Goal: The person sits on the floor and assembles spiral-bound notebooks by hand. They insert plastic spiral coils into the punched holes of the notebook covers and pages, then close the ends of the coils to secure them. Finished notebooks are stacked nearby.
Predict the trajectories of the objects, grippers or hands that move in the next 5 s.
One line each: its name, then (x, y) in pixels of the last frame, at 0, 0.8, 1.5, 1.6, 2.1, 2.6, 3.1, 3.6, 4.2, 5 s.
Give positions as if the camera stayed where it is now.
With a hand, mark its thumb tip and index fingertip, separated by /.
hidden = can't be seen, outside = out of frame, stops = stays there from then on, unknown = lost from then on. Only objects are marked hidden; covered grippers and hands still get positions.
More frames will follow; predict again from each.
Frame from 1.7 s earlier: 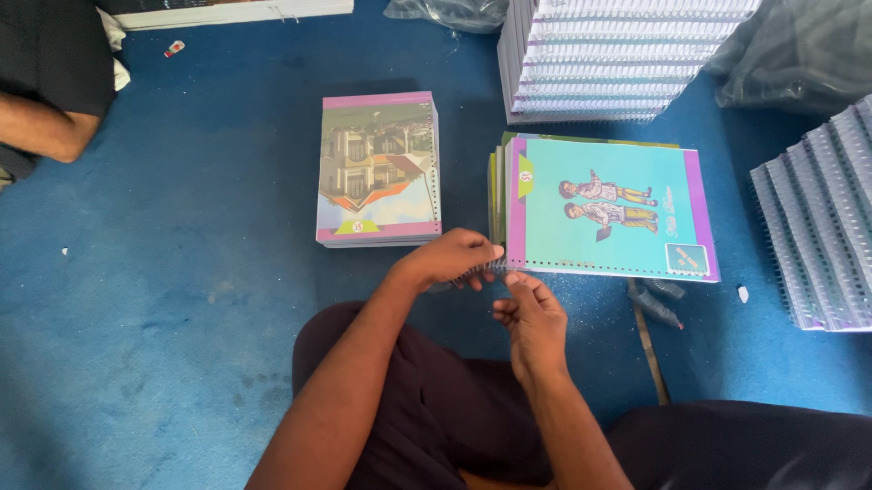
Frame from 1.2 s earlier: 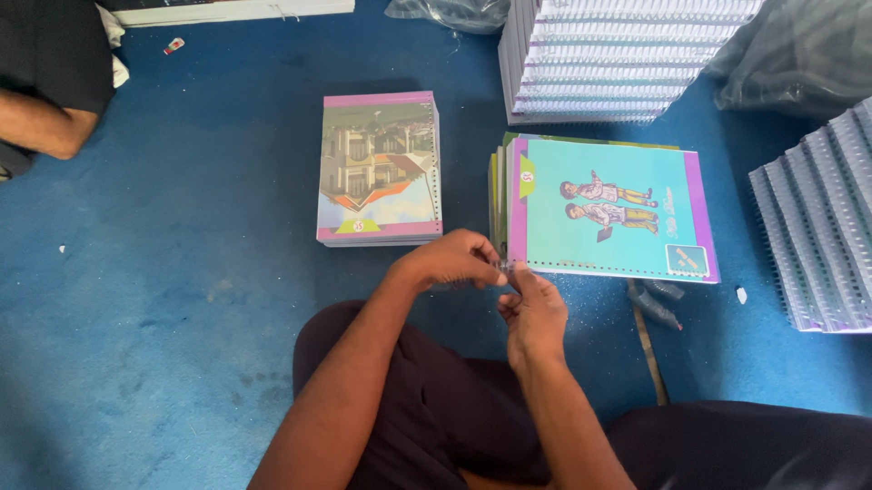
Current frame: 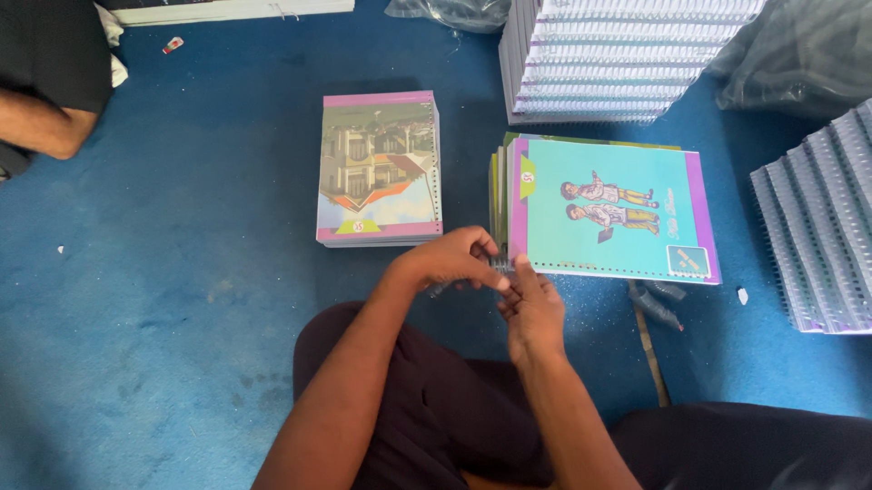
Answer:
left hand: (503, 275)/(494, 258) (499, 271)/(492, 269) (498, 276)/(494, 261) (498, 279)/(497, 258) (502, 253)/(491, 274) (497, 278)/(488, 260) (496, 293)/(493, 267) (499, 267)/(491, 276) (500, 286)/(496, 266) (503, 266)/(487, 260)
right hand: (523, 260)/(517, 269) (520, 267)/(516, 277) (530, 265)/(526, 275) (529, 259)/(522, 269) (539, 253)/(508, 273) (518, 259)/(513, 269) (520, 257)/(512, 283) (525, 278)/(525, 281) (534, 263)/(526, 268) (518, 265)/(522, 267)

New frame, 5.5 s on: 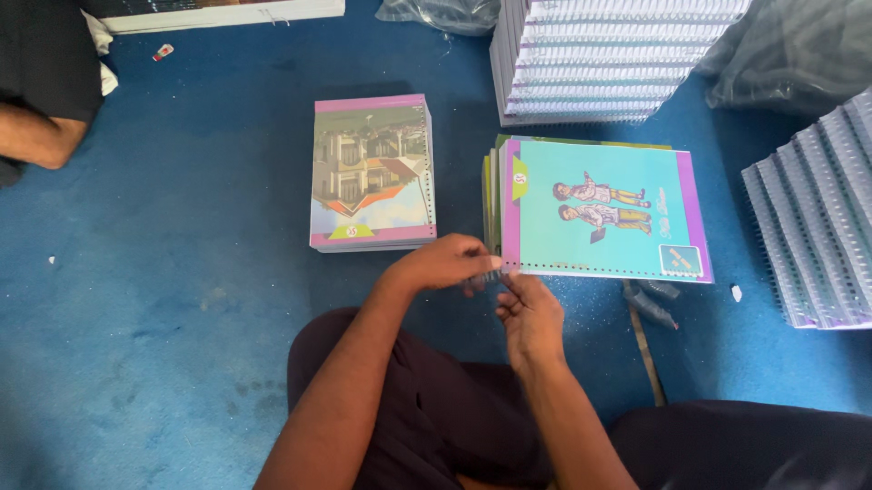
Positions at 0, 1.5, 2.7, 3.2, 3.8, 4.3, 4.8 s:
left hand: (499, 261)/(488, 268) (501, 273)/(485, 279) (494, 291)/(492, 269) (491, 271)/(486, 277) (499, 284)/(490, 268) (502, 265)/(483, 275) (500, 266)/(488, 275)
right hand: (519, 272)/(511, 274) (542, 256)/(519, 277) (522, 255)/(518, 271) (543, 279)/(544, 283) (548, 263)/(533, 267) (527, 266)/(529, 264) (525, 268)/(525, 266)

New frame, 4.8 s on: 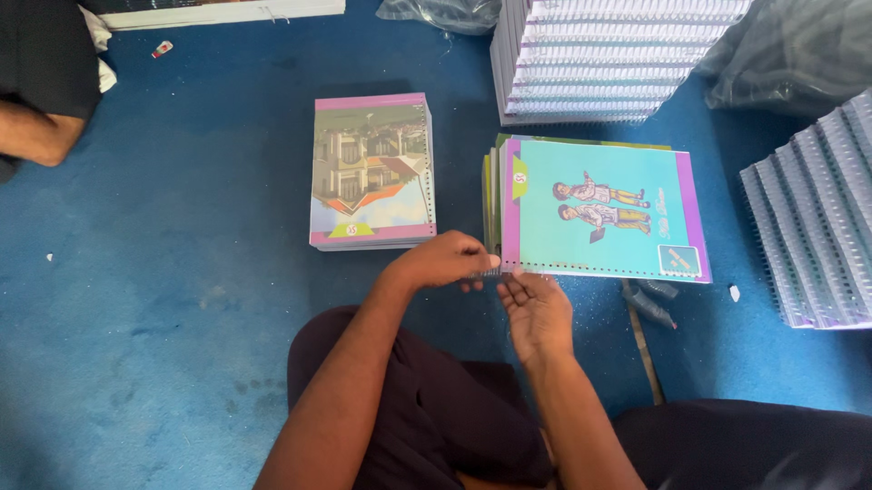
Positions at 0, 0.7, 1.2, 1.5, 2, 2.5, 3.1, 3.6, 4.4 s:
left hand: (499, 265)/(487, 274) (496, 261)/(481, 280) (499, 277)/(489, 271) (501, 285)/(493, 258) (508, 257)/(489, 281) (504, 263)/(492, 278) (500, 263)/(490, 277) (500, 277)/(493, 270) (499, 262)/(482, 272)
right hand: (524, 267)/(525, 264) (545, 277)/(540, 276) (550, 273)/(550, 279) (554, 261)/(538, 264) (538, 263)/(532, 260) (532, 266)/(529, 258) (552, 271)/(545, 268) (556, 268)/(552, 267) (533, 268)/(531, 264)

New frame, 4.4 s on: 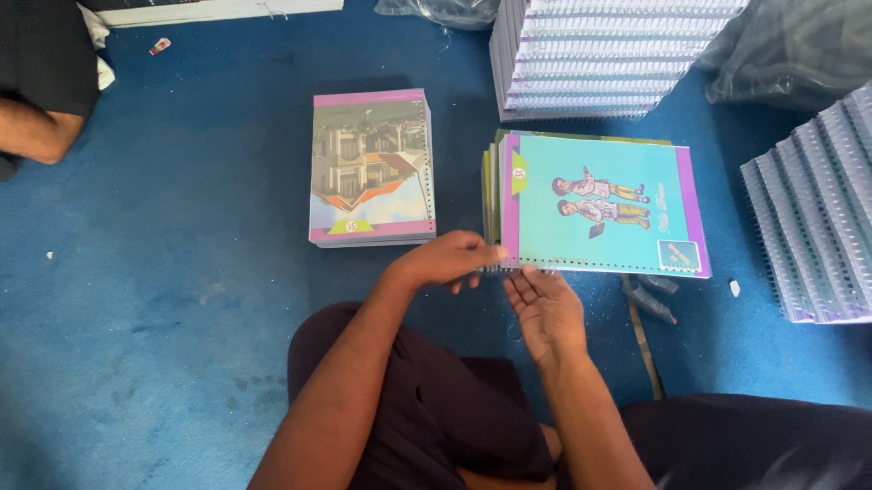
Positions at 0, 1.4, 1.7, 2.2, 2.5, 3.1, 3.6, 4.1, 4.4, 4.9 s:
left hand: (499, 258)/(482, 268) (502, 271)/(488, 277) (498, 276)/(489, 265) (497, 274)/(487, 266) (496, 248)/(485, 274) (496, 252)/(487, 266) (499, 259)/(485, 271) (497, 275)/(483, 280) (493, 283)/(488, 268) (490, 273)/(482, 275)
right hand: (533, 264)/(531, 260) (560, 272)/(553, 270) (565, 269)/(558, 271) (565, 252)/(542, 270) (537, 264)/(534, 257) (535, 266)/(536, 264) (540, 260)/(531, 262) (564, 272)/(560, 278) (564, 264)/(555, 266) (556, 254)/(540, 258)

